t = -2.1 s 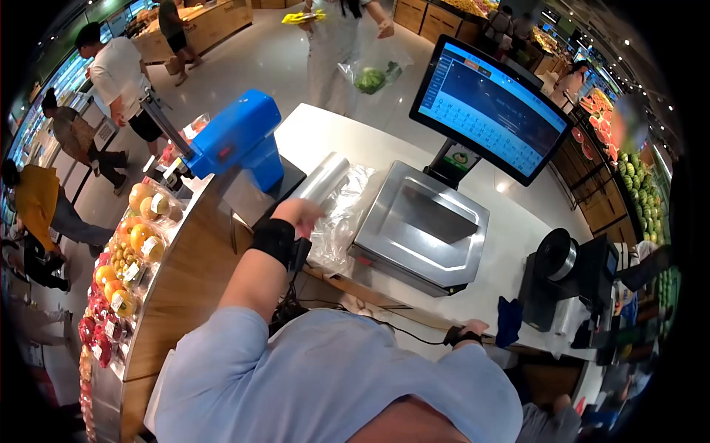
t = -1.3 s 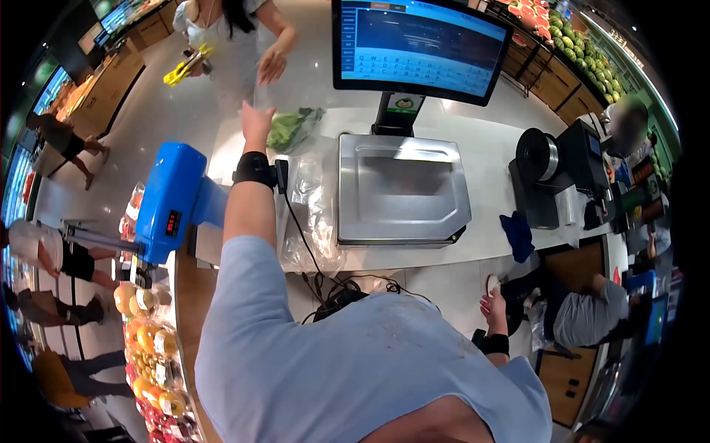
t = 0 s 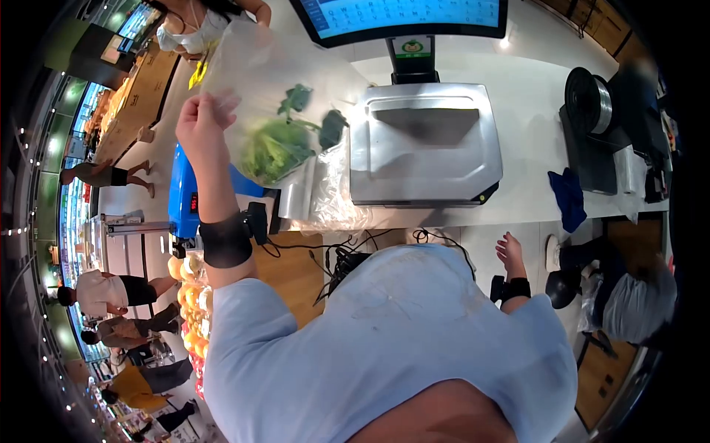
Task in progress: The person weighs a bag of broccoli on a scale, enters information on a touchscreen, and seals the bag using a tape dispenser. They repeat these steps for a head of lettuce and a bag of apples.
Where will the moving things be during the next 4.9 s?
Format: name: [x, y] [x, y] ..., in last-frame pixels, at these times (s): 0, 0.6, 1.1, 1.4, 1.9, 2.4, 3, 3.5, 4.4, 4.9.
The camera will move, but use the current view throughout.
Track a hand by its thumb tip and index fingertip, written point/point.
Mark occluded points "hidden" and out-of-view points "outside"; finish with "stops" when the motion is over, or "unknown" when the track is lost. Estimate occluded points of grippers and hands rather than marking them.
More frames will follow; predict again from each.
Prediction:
clear plastic bag of broccoli: [286, 131] [434, 127] [437, 133] [438, 131] [438, 131] [438, 131] [438, 131] [438, 138] [410, 107] [418, 128]
white price label: hidden hidden hidden hidden hidden hidden hidden hidden [526, 173] [472, 137]
left hand: [204, 91]/[214, 93] [358, 80]/[368, 82] [399, 82]/[395, 89] [349, 60]/[356, 63] [352, 8]/[337, 4] [367, 44]/[356, 34] [419, 87]/[394, 51] [436, 86]/[428, 83] [335, 34]/[360, 15] [335, 54]/[368, 24]
right hand: [507, 229]/[502, 232] [503, 233]/[499, 237] [502, 233]/[498, 238] [506, 234]/[502, 239] [511, 236]/[507, 240] [507, 245]/[503, 252] [504, 209]/[508, 204] [490, 198]/[494, 193] [540, 172]/[540, 171] [457, 150]/[477, 128]

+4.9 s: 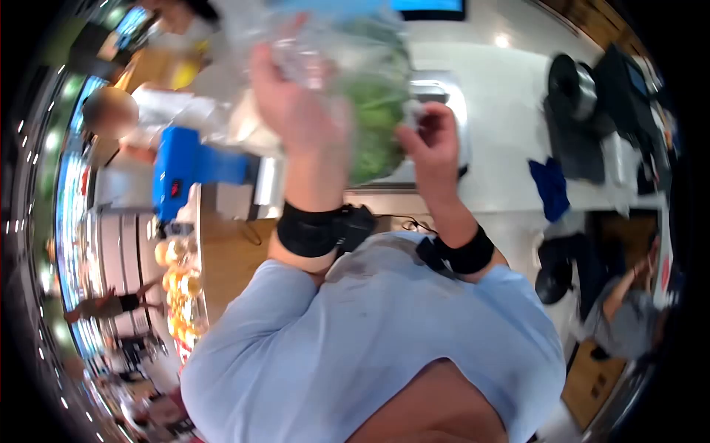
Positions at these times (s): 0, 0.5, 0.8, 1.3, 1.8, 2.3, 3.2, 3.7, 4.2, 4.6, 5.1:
clear plastic bag of broccoli: [361, 109] [325, 151] [284, 181] [256, 236] [257, 272] [201, 261] [189, 225] [189, 246] [198, 203] [218, 144] [228, 131]
white price label: [413, 113] [363, 183] [324, 238] [300, 267] [284, 286] [208, 278] hidden hidden hidden hidden hidden
left hand: [256, 47]/[288, 17] [220, 87]/[249, 69] [225, 129]/[237, 117] [220, 199]/[194, 194] [241, 266]/[221, 238] [163, 240]/[164, 242] [153, 224]/[154, 232] [150, 223]/[148, 228] [175, 156]/[183, 164] [198, 97]/[208, 102] [205, 80]/[211, 87]
right hand: [395, 126]/[420, 104] [374, 101]/[385, 82] [335, 130]/[349, 43] [248, 194]/[249, 200] [231, 265]/[242, 266] [176, 250]/[184, 245] [171, 230]/[177, 233] [178, 235]/[177, 236] [204, 176]/[210, 172] [259, 132]/[265, 123] [326, 134]/[331, 128]

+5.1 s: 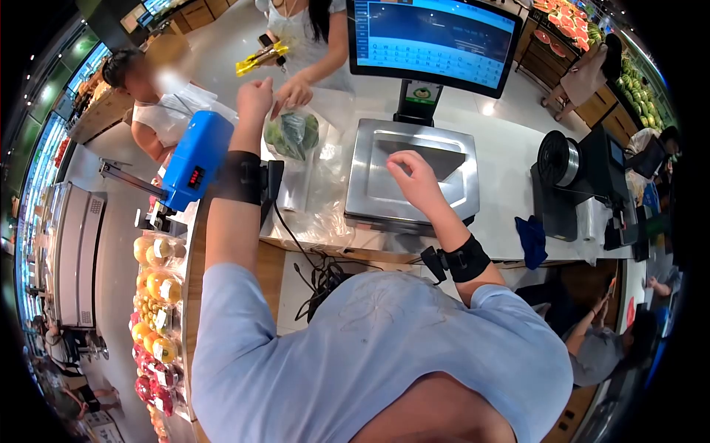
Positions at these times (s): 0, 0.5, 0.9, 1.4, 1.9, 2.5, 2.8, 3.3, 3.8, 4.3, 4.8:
clear plastic bag of broccoli: [292, 133] [225, 68] [225, 68] [225, 68] hidden hidden hidden hidden hidden hidden hidden
left hand: [270, 76]/[269, 86] [358, 115]/[355, 115] [432, 237]/[435, 224] [431, 261]/[430, 261] [400, 265]/[390, 266] [389, 258]/[383, 258] [394, 260]/[382, 259] [390, 266]/[379, 261] [397, 265]/[379, 261] [406, 262]/[380, 261] [394, 258]/[383, 262]
right hand: [391, 162]/[392, 159] [404, 190]/[401, 189] [404, 251]/[401, 243] [422, 274]/[413, 267] [403, 263]/[407, 261] [391, 260]/[404, 263] [397, 257]/[409, 264] [394, 260]/[404, 263] [394, 255]/[404, 262] [397, 253]/[407, 263] [399, 252]/[409, 266]

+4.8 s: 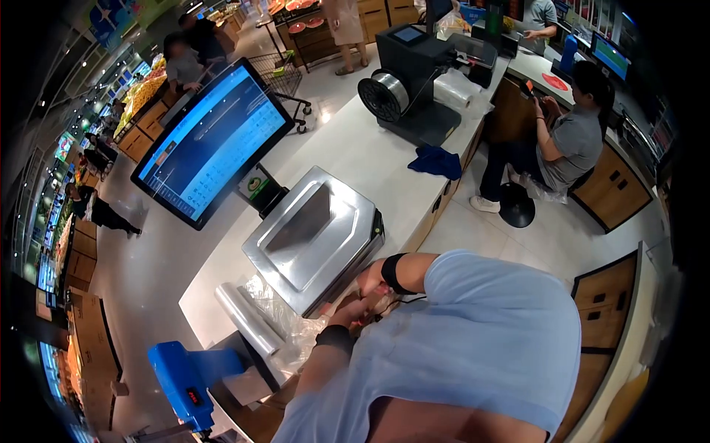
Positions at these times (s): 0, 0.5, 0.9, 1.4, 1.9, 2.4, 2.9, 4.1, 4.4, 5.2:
clear plastic bag of lettuce: hidden hidden hidden [85, 304] [85, 304] [85, 304] [85, 304] [159, 268] [143, 300] [284, 243]
left hand: [368, 298]/[367, 308] [365, 299]/[367, 309] [364, 298]/[366, 309] [363, 299]/[360, 312] [350, 323]/[350, 330] [211, 308]/[211, 314] [207, 300]/[193, 305] [173, 295]/[170, 287] [180, 322]/[172, 287] [279, 255]/[263, 248]
right hand: [364, 293]/[381, 291] [365, 295]/[383, 293] [364, 295]/[380, 292] [360, 296]/[374, 293] [359, 296]/[378, 292] [354, 300]/[375, 293] [358, 298]/[373, 292] [358, 295]/[369, 295] [349, 297]/[361, 293] [260, 212]/[256, 215]

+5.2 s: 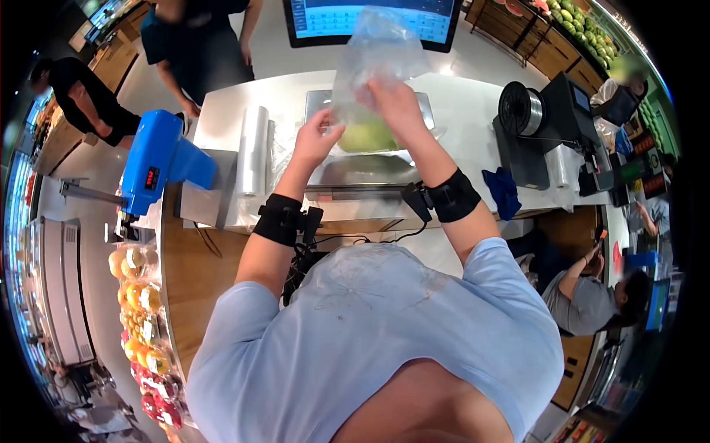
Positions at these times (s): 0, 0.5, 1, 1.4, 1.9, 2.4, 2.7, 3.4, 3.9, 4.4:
left hand: [343, 126]/[334, 108] [336, 121]/[324, 98] [283, 81]/[281, 72] [303, 22]/[302, 12] [316, 8]/outside [339, 36]/[344, 28] [347, 30]/[355, 20] [346, 41]/[352, 32] [310, 39]/[309, 29] [321, 104]/[313, 87]
right hand: [372, 79]/[363, 78] [393, 102]/[396, 91] [445, 195]/[447, 201] stops

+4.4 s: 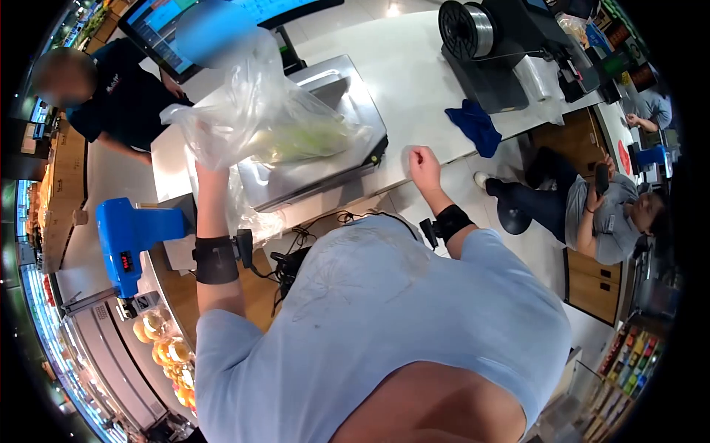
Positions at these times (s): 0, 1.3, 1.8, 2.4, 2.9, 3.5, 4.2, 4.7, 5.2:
clear plastic bag of lettuce: [283, 127] [272, 137] [255, 171] [236, 212] [262, 210] [245, 289] [171, 320] [159, 324] [177, 325]
white price label: hidden [419, 141] [299, 136] [302, 194] hidden hidden hidden hidden hidden
left hand: [222, 132]/[210, 117] [203, 117]/[209, 120] [138, 192]/[125, 167] [111, 211]/[121, 214] [201, 166]/[200, 169] [216, 309]/[178, 271] [119, 311]/[118, 316] [115, 310]/[118, 311] [119, 305]/[120, 310]
right hand: [413, 150]/[413, 150] [430, 135]/[429, 136] [308, 125]/[300, 117] [266, 124]/[253, 119] [233, 228]/[207, 204] [180, 296]/[190, 307] [140, 308]/[146, 305] [140, 305]/[144, 304] [142, 309]/[151, 308]

